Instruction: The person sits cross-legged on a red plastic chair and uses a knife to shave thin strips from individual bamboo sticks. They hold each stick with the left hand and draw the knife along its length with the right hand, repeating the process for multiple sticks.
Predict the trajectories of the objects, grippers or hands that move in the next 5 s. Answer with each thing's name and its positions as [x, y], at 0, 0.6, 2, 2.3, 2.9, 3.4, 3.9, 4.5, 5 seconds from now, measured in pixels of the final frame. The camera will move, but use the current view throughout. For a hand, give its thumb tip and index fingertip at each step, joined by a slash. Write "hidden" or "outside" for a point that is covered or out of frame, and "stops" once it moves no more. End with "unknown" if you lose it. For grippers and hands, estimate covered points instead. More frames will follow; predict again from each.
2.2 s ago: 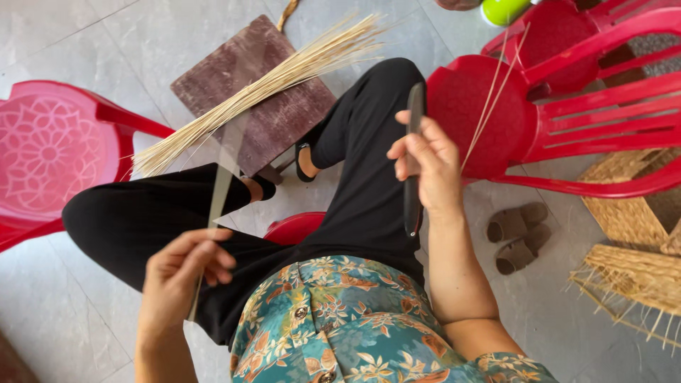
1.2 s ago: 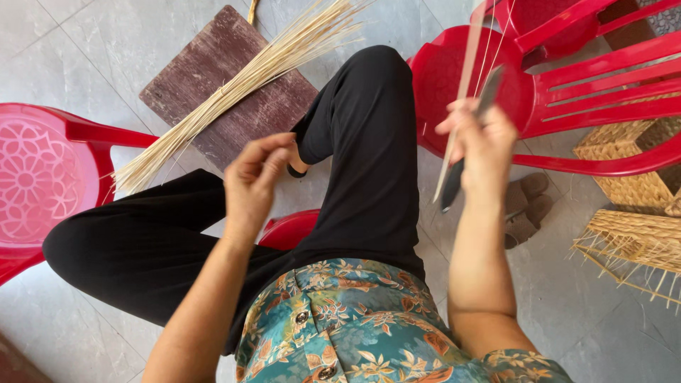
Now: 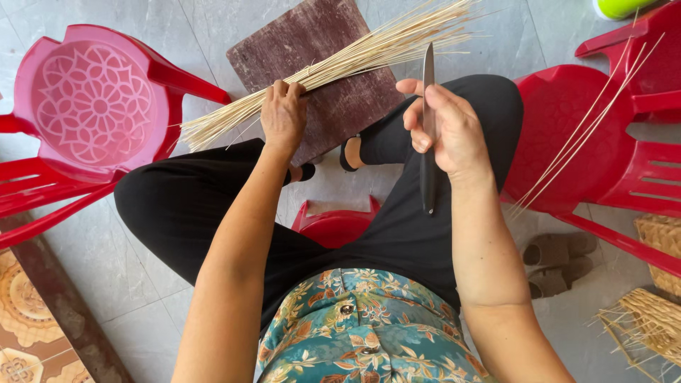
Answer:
black-handled knife: [428, 130] [425, 135] [363, 233] [347, 224] [341, 234] [348, 225] [388, 187] [497, 173] [360, 233]
thin bamboo strip: hidden hidden [221, 190] [247, 254] [264, 259] [356, 161] [364, 160] [279, 167] [331, 205]
left hand: [305, 100]/[301, 92] [304, 91]/[300, 92] [191, 239]/[195, 222] [224, 287]/[227, 265] [224, 327]/[224, 304] [230, 309]/[227, 275] [283, 258]/[299, 252] [204, 272]/[222, 261] [297, 259]/[311, 246]
right hand: [430, 88]/[403, 88] [422, 92]/[400, 93] [343, 216]/[308, 193] [313, 211]/[289, 180] [313, 213]/[292, 199] [319, 204]/[304, 195] [361, 165]/[352, 153] [492, 129]/[482, 114] [334, 223]/[320, 201]

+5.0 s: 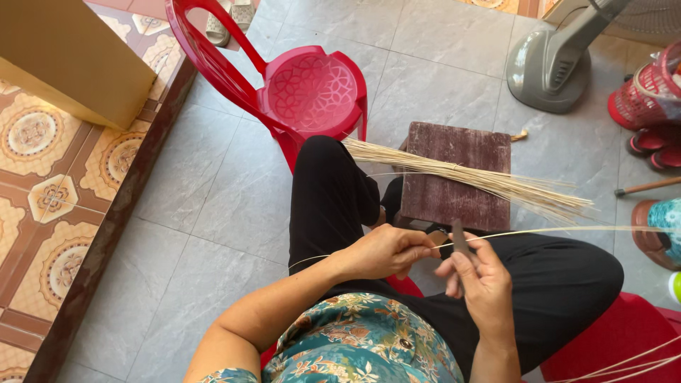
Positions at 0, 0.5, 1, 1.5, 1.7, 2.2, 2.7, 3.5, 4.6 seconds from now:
black-handled knife: [470, 274] [596, 322] [473, 284] [482, 278] [473, 276] [492, 277] [500, 284] [602, 324] [586, 324]
thin bamboo strip: [473, 238] [441, 231] [483, 220] [511, 252] [532, 250] [535, 252] [503, 245] [427, 200] [443, 223]
left hand: [429, 252]/[435, 254] [358, 221]/[363, 227] [415, 236]/[422, 242] [418, 252]/[423, 257] [419, 253]/[423, 258] [409, 248]/[409, 256] [403, 240]/[405, 245] [367, 216]/[372, 221] [366, 219]/[373, 225]
right hand: [458, 254]/[454, 235] [610, 290]/[617, 279] [466, 272]/[464, 244] [475, 258]/[472, 242] [466, 258]/[461, 241] [488, 255]/[480, 238] [495, 257]/[488, 240] [623, 287]/[635, 268] [613, 290]/[621, 277]

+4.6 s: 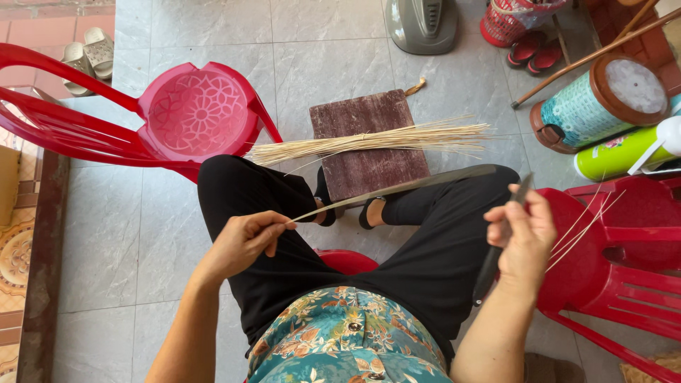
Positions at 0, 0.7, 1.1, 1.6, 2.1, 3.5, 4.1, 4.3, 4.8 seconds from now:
black-handled knife: [502, 239] [425, 231] [493, 231] [405, 240] [459, 233] [365, 245] [380, 237] [371, 243] [378, 239]
thin bamboo strip: [356, 199] [397, 200] [395, 205] [382, 198] [401, 206] [334, 153] [369, 180] [403, 205] [354, 200]
left hand: [282, 224]/[293, 226] [321, 228]/[331, 230] [295, 228]/[305, 227] [320, 225]/[329, 225] [309, 234]/[318, 236] [268, 171]/[267, 161] [322, 211]/[325, 199] [320, 197]/[318, 176] [329, 213]/[331, 204]
right hand: [512, 203]/[515, 189] [413, 207]/[407, 192] [501, 200]/[504, 185] [401, 223]/[395, 198] [459, 205]/[456, 187] [347, 228]/[342, 177] [361, 212]/[357, 181] [354, 220]/[347, 190] [364, 215]/[359, 188]

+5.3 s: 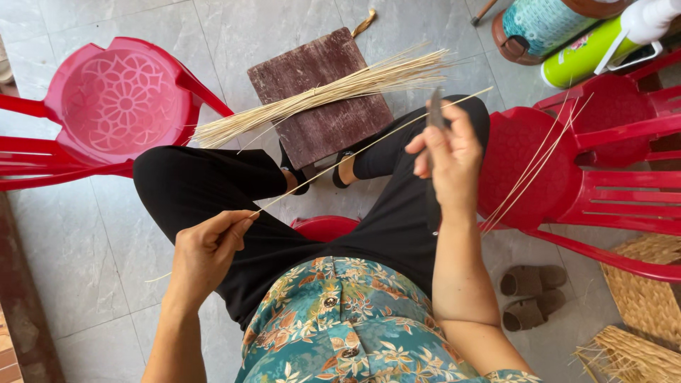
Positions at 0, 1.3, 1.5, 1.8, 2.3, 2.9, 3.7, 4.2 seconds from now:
black-handled knife: [434, 162] [466, 173] [489, 173] [363, 204] [428, 181] [471, 175] [460, 186] [537, 239]
thin bamboo strip: [325, 170] [327, 182] [320, 153] [338, 172] [344, 173] [270, 149] [438, 191] [550, 206]
left hand: [249, 222]/[252, 214] [252, 218]/[257, 213] [245, 211]/[251, 207] [291, 205]/[296, 200] [269, 212]/[275, 209] [232, 197]/[241, 192] [391, 120]/[394, 97] [317, 126]/[319, 121]
right hand: [428, 129]/[432, 106] [470, 136]/[473, 119] [490, 136]/[493, 114] [356, 196]/[345, 164] [418, 153]/[415, 133] [473, 140]/[471, 122] [457, 163]/[452, 158] [541, 203]/[539, 205]

